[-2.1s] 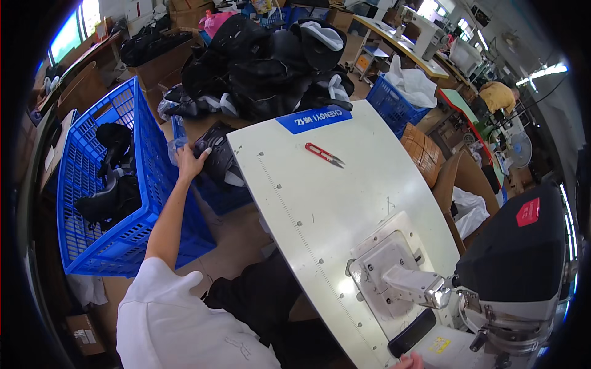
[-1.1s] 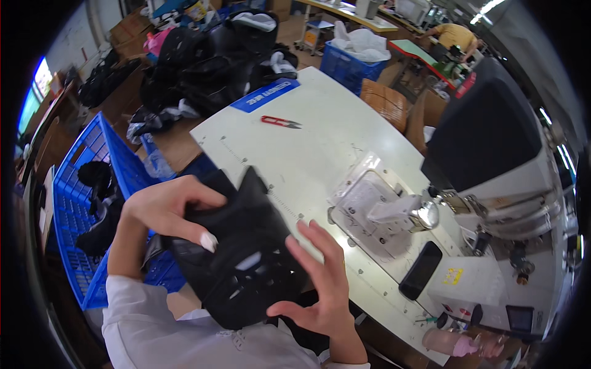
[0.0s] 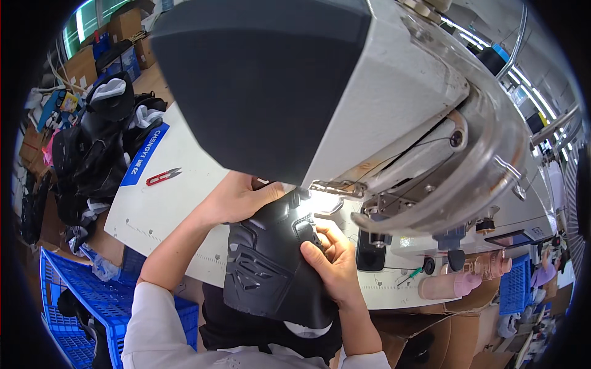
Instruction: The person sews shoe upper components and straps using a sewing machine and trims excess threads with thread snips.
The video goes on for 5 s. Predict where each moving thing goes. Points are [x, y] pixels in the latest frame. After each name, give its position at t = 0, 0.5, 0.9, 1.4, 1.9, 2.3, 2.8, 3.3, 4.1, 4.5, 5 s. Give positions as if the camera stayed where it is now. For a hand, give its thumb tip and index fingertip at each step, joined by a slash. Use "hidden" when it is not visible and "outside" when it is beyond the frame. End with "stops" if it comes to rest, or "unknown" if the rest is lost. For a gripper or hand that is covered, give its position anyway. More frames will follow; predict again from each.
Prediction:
black leather boot upper: [275, 258] [285, 261] [278, 257] [278, 257] [275, 255] [281, 258] [285, 253] [296, 247] [294, 244] [287, 238] [273, 230]
left hand: [288, 188]/[291, 176] [276, 186]/[280, 178] [274, 184]/[279, 178] unknown
right hand: [302, 245]/[303, 231] [306, 246]/[310, 229] [302, 245]/[307, 224] [302, 244]/[305, 229] [301, 241]/[308, 224] [314, 241]/[320, 225] [318, 235]/[318, 219] [322, 235]/[323, 229] [317, 230]/[327, 222] [321, 224]/[327, 225] [303, 219]/[310, 225]

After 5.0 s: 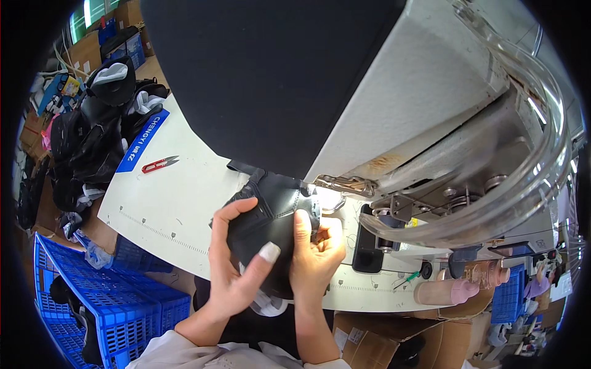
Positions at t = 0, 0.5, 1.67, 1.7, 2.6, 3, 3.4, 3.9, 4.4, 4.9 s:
black leather boot upper: [268, 226] [265, 226] [285, 233] [285, 232] [285, 231] [271, 233] [260, 224] [255, 216] [246, 205] [242, 201]
left hand: [271, 250]/[249, 205] [248, 223]/[245, 182] [283, 261]/[264, 243] [286, 262]/[266, 244] [281, 248]/[261, 228] [268, 226]/[253, 204] [257, 196]/[248, 175] [255, 179]/[267, 159] [272, 165]/[283, 142] [289, 151]/[297, 129]
right hand: [300, 216]/[307, 223] [295, 235]/[318, 220] [326, 234]/[332, 214] [326, 235]/[332, 214] [322, 226]/[329, 212] [312, 223]/[325, 206] [302, 220]/[320, 205] [296, 216]/[319, 204] [290, 217]/[315, 207] [290, 222]/[313, 213]

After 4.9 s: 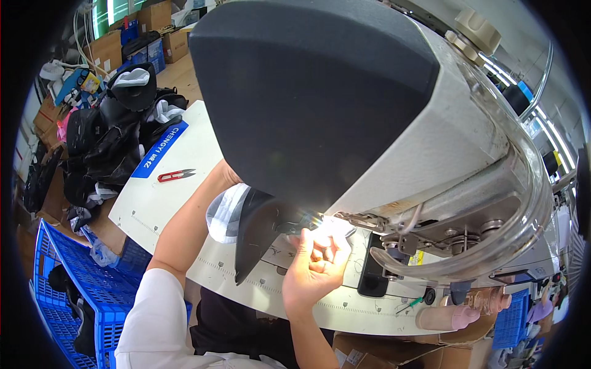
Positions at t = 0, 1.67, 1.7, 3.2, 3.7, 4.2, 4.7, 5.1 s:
black leather boot upper: [256, 220] [271, 240] [273, 240] [281, 253] [280, 252] stops
left hand: [304, 176]/[313, 154] [257, 202]/[260, 181] [252, 202]/[254, 180] [303, 221]/[300, 196] [305, 208]/[305, 202] [307, 195]/[311, 201] [321, 248]/[295, 236] [308, 235]/[290, 232]
right hand: [301, 244]/[324, 236] [314, 251]/[324, 248] [313, 252]/[321, 248] [307, 258]/[312, 253] [304, 251]/[310, 250] [321, 262]/[288, 266] [306, 282]/[299, 282] [308, 279]/[298, 279]

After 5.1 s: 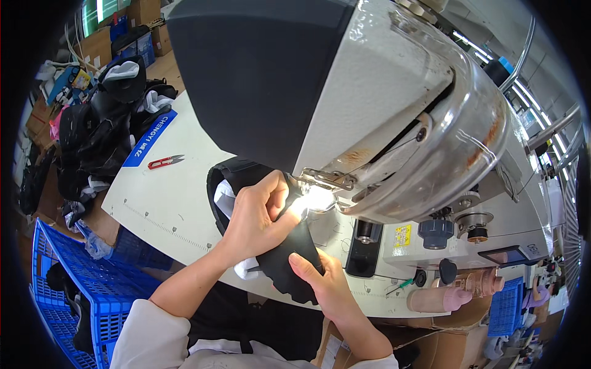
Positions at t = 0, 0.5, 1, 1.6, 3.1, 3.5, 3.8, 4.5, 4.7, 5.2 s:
black leather boot upper: [268, 226] [269, 227] [267, 226] [272, 223] [276, 219] [241, 202] [196, 188] [225, 228] [234, 224] [265, 228]
left hand: [292, 212]/[275, 209] [294, 201]/[296, 187] [285, 191]/[266, 189] [281, 158]/[284, 167] [274, 182]/[276, 182] [227, 197]/[230, 193] [140, 152]/[144, 144] [183, 307]/[201, 303] [155, 220]/[198, 221] [268, 175]/[267, 171]
right hand: [294, 256]/[285, 258] [299, 251]/[285, 255] [290, 247]/[279, 252] [290, 241]/[275, 243] [306, 224]/[276, 227] [272, 239]/[280, 209] [207, 257]/[236, 194] [254, 265]/[268, 250] [259, 255]/[277, 253] [304, 225]/[310, 229]

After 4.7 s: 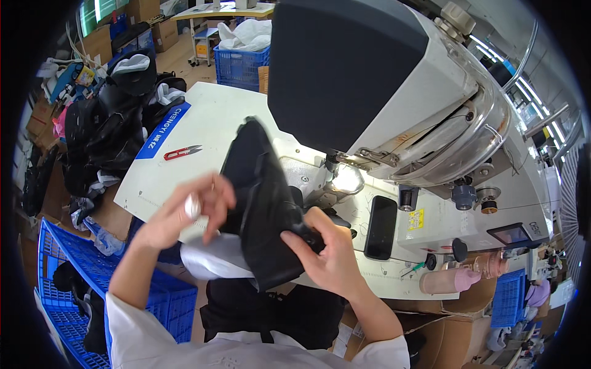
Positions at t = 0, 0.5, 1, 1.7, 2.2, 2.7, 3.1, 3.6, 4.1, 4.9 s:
black leather boot upper: [263, 208] [291, 211] [286, 194] [284, 195] [284, 199] [280, 196] [284, 198] [284, 200] [283, 200] [284, 193]
left hand: [194, 201]/[229, 205] [297, 159]/[293, 156] [282, 142]/[283, 130] [317, 192]/[305, 179] [328, 184]/[310, 176] [310, 179]/[307, 169] [313, 178]/[303, 175] [318, 178]/[308, 178] [318, 174]/[314, 177] [325, 161]/[305, 174]
right hand: [289, 237]/[306, 234] [327, 208]/[332, 212] [320, 196]/[324, 199] [311, 208]/[318, 214] [312, 209]/[316, 215] [311, 205]/[314, 205] [318, 206]/[321, 208] [316, 206]/[319, 207] [317, 202]/[321, 203] [320, 199]/[322, 204]

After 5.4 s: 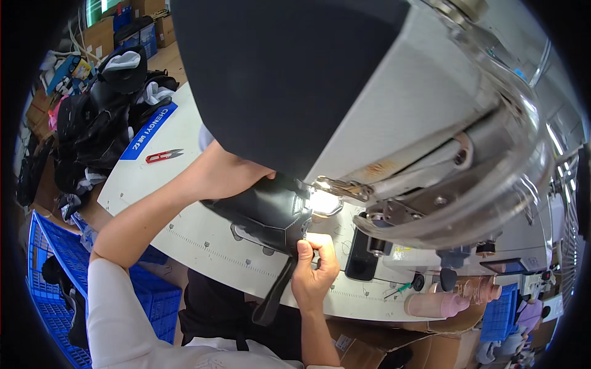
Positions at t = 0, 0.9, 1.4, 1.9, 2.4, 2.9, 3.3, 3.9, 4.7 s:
black leather boot upper: [263, 208] [285, 229] [282, 230] [279, 231] [281, 232] [279, 232] [280, 233] [280, 230] [298, 237]
left hand: [270, 172]/[274, 170] [286, 209]/[271, 208] [285, 203]/[272, 203] [281, 191]/[275, 192] [286, 194]/[285, 187] [280, 183]/[281, 175] [285, 191]/[288, 180] [288, 188]/[287, 178] [291, 214]/[287, 210]
right hand: [304, 242]/[306, 247] [295, 252]/[315, 221] [297, 251]/[308, 217] [296, 243]/[303, 212] [305, 238]/[317, 219] [308, 233]/[319, 216] [317, 228]/[325, 212] [316, 225]/[324, 209] [349, 235]/[351, 225]

